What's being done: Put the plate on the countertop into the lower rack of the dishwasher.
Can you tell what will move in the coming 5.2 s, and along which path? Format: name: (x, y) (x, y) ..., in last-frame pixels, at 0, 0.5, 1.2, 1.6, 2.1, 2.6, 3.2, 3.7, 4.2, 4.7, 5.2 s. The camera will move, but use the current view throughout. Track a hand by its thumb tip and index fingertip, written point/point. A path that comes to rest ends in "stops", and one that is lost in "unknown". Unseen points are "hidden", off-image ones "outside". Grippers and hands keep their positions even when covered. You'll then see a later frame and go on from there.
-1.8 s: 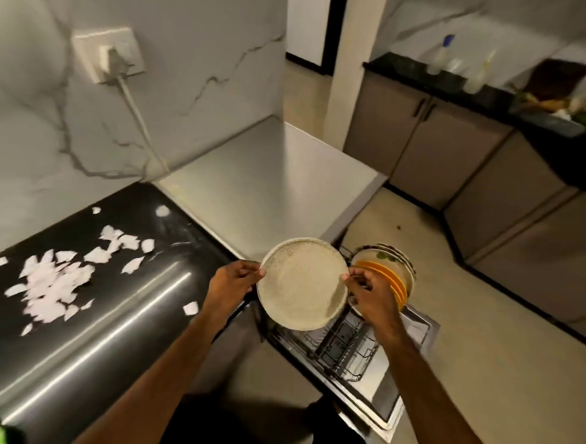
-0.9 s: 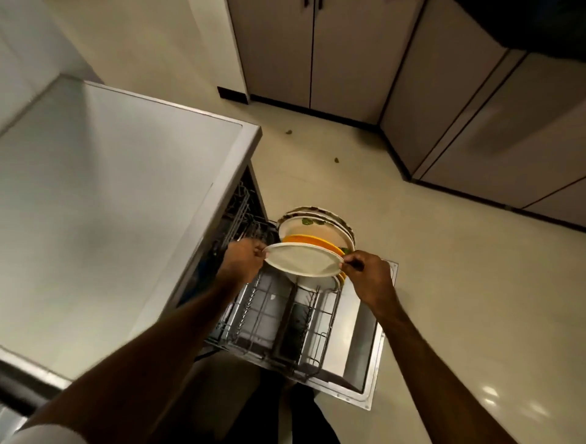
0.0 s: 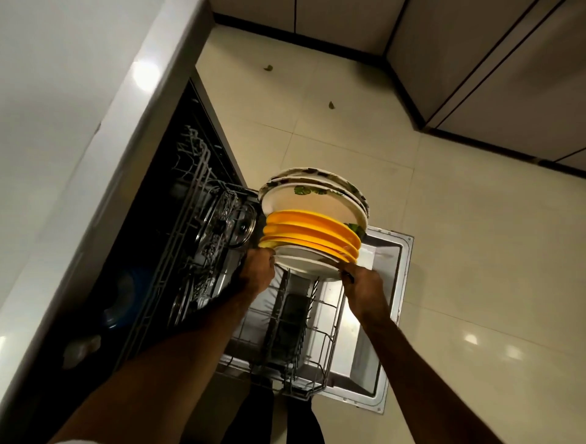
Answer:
left hand: (271, 258)/(272, 259) (279, 275)/(276, 256) (288, 268)/(288, 231) (220, 310)/(181, 194) unknown
right hand: (342, 273)/(339, 270) (337, 285)/(336, 273) (350, 259)/(352, 230) (299, 285)/(295, 195) unknown

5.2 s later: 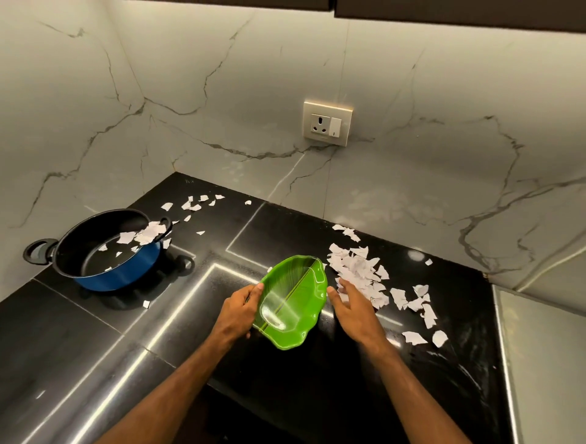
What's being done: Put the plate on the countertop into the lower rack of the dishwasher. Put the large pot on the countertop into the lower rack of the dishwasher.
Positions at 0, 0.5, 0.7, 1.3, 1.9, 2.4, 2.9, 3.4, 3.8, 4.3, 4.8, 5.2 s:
green leaf-shaped plate: (291, 301) (338, 347) (387, 410) outside outside outside outside outside outside outside outside hidden
left hand: (261, 286)/(262, 305) (305, 327)/(304, 346) (349, 376)/(350, 385) outside outside outside outside outside outside outside outside outside
right hand: (329, 288)/(337, 282) (359, 363)/(353, 368) (408, 437)/outside outside outside outside outside outside outside outside outside outside

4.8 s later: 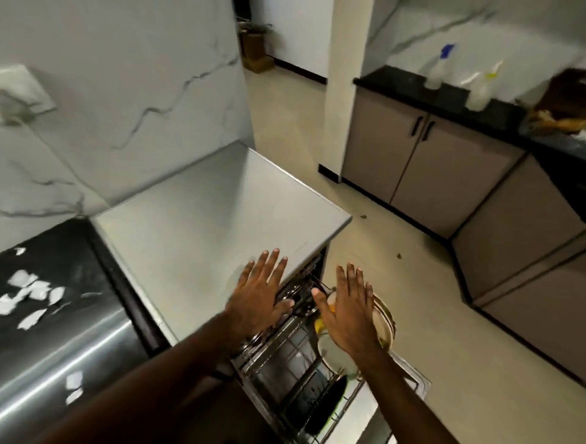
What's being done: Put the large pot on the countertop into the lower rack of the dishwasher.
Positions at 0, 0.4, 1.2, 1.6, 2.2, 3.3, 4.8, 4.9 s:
left hand: (294, 298)/(283, 256) (127, 345)/(94, 301) outside outside outside outside outside outside
right hand: (319, 289)/(342, 263) (177, 310)/(200, 266) outside outside outside outside outside outside

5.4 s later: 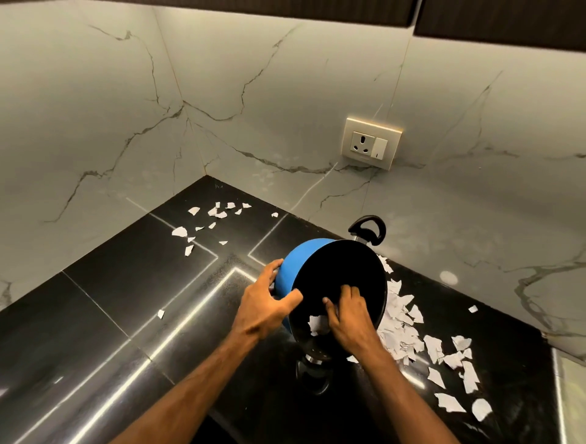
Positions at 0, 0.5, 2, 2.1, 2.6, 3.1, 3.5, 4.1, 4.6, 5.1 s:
large blue pot with two handles: (331, 296) (329, 286) (311, 351) (316, 371) outside hidden hidden hidden outside outside
bunch of white paper scraps: (320, 324) (392, 352) (392, 352) (392, 352) (392, 352) (392, 352) (392, 352) hidden hidden hidden
left hand: (302, 294)/(289, 261) (296, 276)/(283, 249) (256, 320)/(264, 335) (260, 338)/(267, 352) outside unknown
right hand: (325, 299)/(335, 287) (292, 315)/(290, 316) (362, 395)/(358, 369) (365, 424)/(374, 392) outside unknown

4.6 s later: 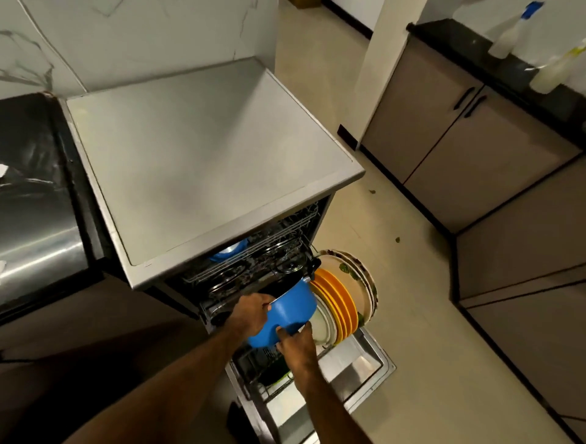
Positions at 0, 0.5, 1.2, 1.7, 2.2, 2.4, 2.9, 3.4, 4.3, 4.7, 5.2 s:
small white round plate: (320, 323) (320, 323) (320, 323) (320, 323) (320, 323) (320, 323) (320, 323) (320, 323) (320, 323) (293, 289) (273, 258)
green leaf-shaped plate: (279, 377) (279, 377) (279, 377) (279, 377) (279, 377) (279, 377) (279, 377) (279, 377) (279, 377) (272, 329) (252, 293)
large blue pot with two handles: (282, 312) (272, 316) (272, 308) (276, 315) (279, 316) (276, 320) (276, 320) (276, 320) (276, 320) (263, 291) (246, 259)
lower wire dishwasher rack: (279, 320) (279, 320) (279, 320) (279, 320) (279, 320) (279, 320) (279, 320) (279, 320) (276, 306) (263, 283) (250, 260)
left hand: (265, 309)/(272, 307) (256, 310)/(261, 305) (260, 299)/(262, 297) (258, 319)/(264, 307) (281, 330)/(272, 303) (288, 342)/(281, 315) (323, 399)/(310, 373) (327, 401)/(313, 374) (316, 389)/(301, 362) (294, 356)/(284, 327) (270, 316)/(261, 290)
right hand: (273, 331)/(293, 315) (264, 333)/(284, 319) (263, 319)/(279, 308) (276, 337)/(287, 317) (303, 341)/(310, 315) (313, 351)/(318, 321) (359, 389)/(355, 352) (354, 388)/(344, 353) (336, 367)/(324, 339) (319, 336)/(303, 310) (295, 298)/(281, 276)

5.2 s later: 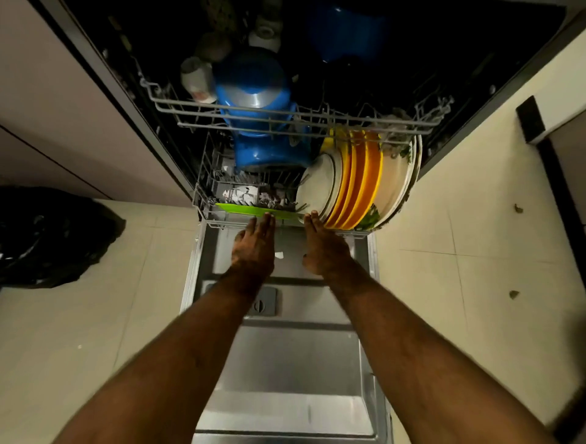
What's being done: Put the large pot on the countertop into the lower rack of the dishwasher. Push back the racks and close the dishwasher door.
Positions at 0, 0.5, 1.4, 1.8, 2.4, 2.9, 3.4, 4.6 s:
small white round plate: (316, 188) (315, 162) (314, 161) (314, 161) (314, 161) (314, 161) (314, 161) hidden
green leaf-shaped plate: (260, 211) (261, 178) (262, 179) (262, 179) (262, 179) (262, 179) (262, 179) hidden
large blue pot with two handles: (272, 149) (261, 141) (267, 149) (267, 149) (267, 149) (267, 149) (267, 149) hidden
lower wire dishwasher rack: (288, 179) (287, 165) (290, 169) (290, 169) (290, 169) (290, 169) (290, 169) hidden
dishwasher door: (288, 334) (288, 334) (288, 334) (288, 334) (280, 317) (280, 318) (284, 349) (300, 181)
left hand: (261, 253)/(270, 211) (260, 209)/(275, 173) (265, 267)/(276, 228) (261, 376)/(267, 322) outside/(252, 416) outside/(254, 408) outside/(249, 430) (181, 196)/(183, 146)
right hand: (309, 256)/(309, 213) (311, 216)/(310, 178) (317, 287)/(331, 246) (305, 382)/(319, 337) outside/(300, 417) outside/(301, 420) outside (339, 181)/(357, 159)

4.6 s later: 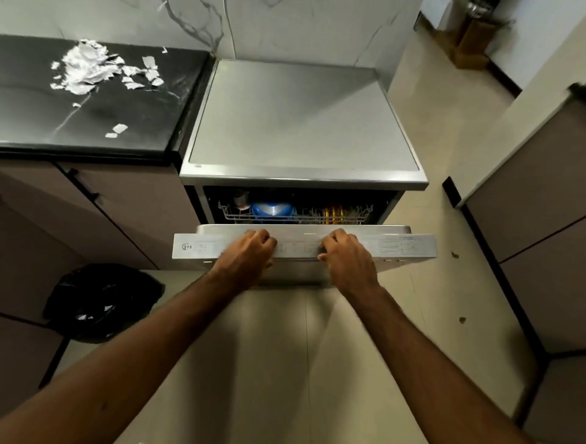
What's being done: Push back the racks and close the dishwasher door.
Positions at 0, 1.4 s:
dishwasher door: (304, 252) (299, 207)
left hand: (273, 262)/(272, 246) (264, 188)/(269, 179)
right hand: (320, 253)/(325, 246) (330, 194)/(326, 187)

